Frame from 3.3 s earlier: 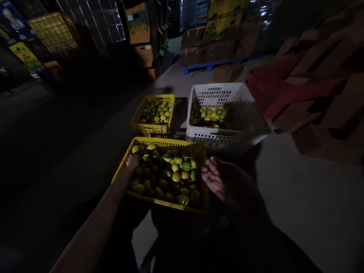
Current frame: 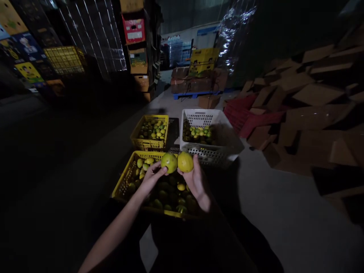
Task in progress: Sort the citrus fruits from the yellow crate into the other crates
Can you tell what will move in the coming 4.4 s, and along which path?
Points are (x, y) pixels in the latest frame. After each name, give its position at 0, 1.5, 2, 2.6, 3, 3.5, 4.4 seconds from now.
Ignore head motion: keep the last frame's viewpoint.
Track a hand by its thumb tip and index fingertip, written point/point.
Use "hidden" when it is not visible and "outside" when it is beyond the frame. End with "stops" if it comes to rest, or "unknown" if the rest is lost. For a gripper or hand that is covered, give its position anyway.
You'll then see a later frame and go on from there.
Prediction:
green round citrus fruit: (169, 163) (165, 158) (163, 160) (156, 170) (156, 172) (153, 177) (165, 171)
yellow round citrus fruit: (185, 162) (182, 159) (179, 162) (171, 165) (166, 164) (157, 164) (150, 169)
left hand: (168, 167)/(171, 166) (166, 164)/(166, 155) (160, 157)/(164, 161) (152, 160)/(158, 157) (150, 159)/(159, 163) (151, 159)/(157, 160) (143, 152)/(151, 160)
right hand: (192, 153)/(184, 159) (177, 166)/(181, 156) (183, 159)/(177, 161) (169, 168)/(173, 157) (156, 180)/(160, 161) (152, 184)/(153, 170) (161, 176)/(165, 164)

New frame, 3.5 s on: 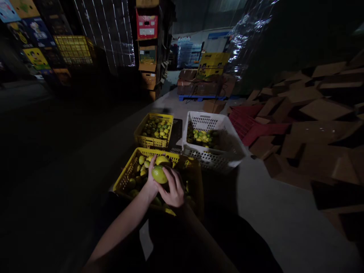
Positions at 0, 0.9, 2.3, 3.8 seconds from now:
green round citrus fruit: (160, 174) (172, 169) (183, 173) (183, 175)
yellow round citrus fruit: (163, 162) (157, 165) (159, 163) (157, 168)
left hand: (157, 156)/(163, 158) (151, 148)/(158, 156) (158, 155)/(165, 157) (158, 155)/(161, 158)
right hand: (157, 181)/(160, 167) (167, 174)/(173, 162) (186, 161)/(184, 164) (184, 162)/(182, 164)

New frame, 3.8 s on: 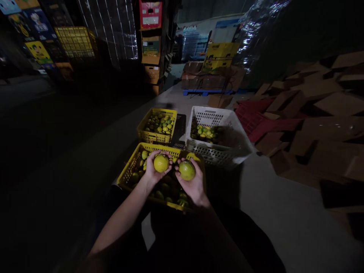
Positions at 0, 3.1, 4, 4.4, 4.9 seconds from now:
green round citrus fruit: (187, 170) (191, 161) (190, 160) (190, 160) (195, 168)
yellow round citrus fruit: (161, 163) (172, 156) (173, 156) (171, 156) (168, 163)
left hand: (162, 150)/(165, 153) (164, 152)/(173, 147) (165, 150)/(171, 147) (167, 149)/(170, 143) (171, 151)/(171, 156)
right hand: (188, 157)/(186, 160) (199, 156)/(197, 155) (196, 155)/(195, 155) (197, 154)/(193, 153) (195, 155)/(193, 159)

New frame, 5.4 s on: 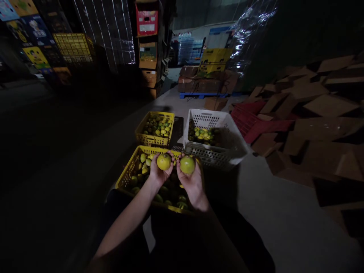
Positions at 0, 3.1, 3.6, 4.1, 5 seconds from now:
left hand: (161, 154)/(167, 151) (163, 159)/(164, 160) unknown
right hand: (191, 157)/(189, 156) (160, 241)/(155, 225) (181, 197)/(176, 190) (194, 189)/(193, 182) (174, 179)/(179, 170)

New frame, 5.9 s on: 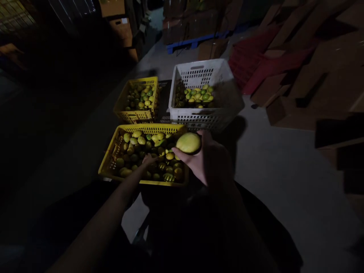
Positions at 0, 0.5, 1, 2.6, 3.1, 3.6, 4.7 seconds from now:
large yellow-green citrus fruit: (188, 143) (201, 159) (203, 155) (168, 132) (166, 132) hidden (165, 141)
small yellow lemon: hidden hidden hidden (117, 126) (118, 127) (119, 126) (125, 134)
left hand: (159, 158)/(152, 155) (165, 156)/(160, 146) (161, 139)/(160, 142) (124, 132)/(122, 116) (130, 135)/(122, 117) (113, 119)/(125, 120) (121, 125)/(126, 129)
right hand: (174, 146)/(193, 135) (186, 160)/(205, 150) (187, 159)/(205, 149) (138, 144)/(154, 129) (136, 145)/(150, 127) unknown

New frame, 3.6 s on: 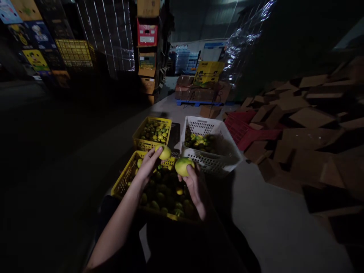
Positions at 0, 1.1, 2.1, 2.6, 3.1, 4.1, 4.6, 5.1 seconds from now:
large yellow-green citrus fruit: hidden (182, 174) (185, 167) (187, 163) (187, 160) (188, 165) (189, 167) (184, 170)
small yellow lemon: (163, 152) (159, 159) (163, 157) (170, 154) (171, 155) (173, 159) (174, 163) (170, 163)
left hand: (164, 147)/(166, 148) (158, 151)/(162, 155) (166, 154)/(163, 153) (175, 160)/(170, 147) (169, 154)/(168, 151) (170, 156)/(174, 156) (173, 157)/(175, 160) (168, 155)/(175, 167)

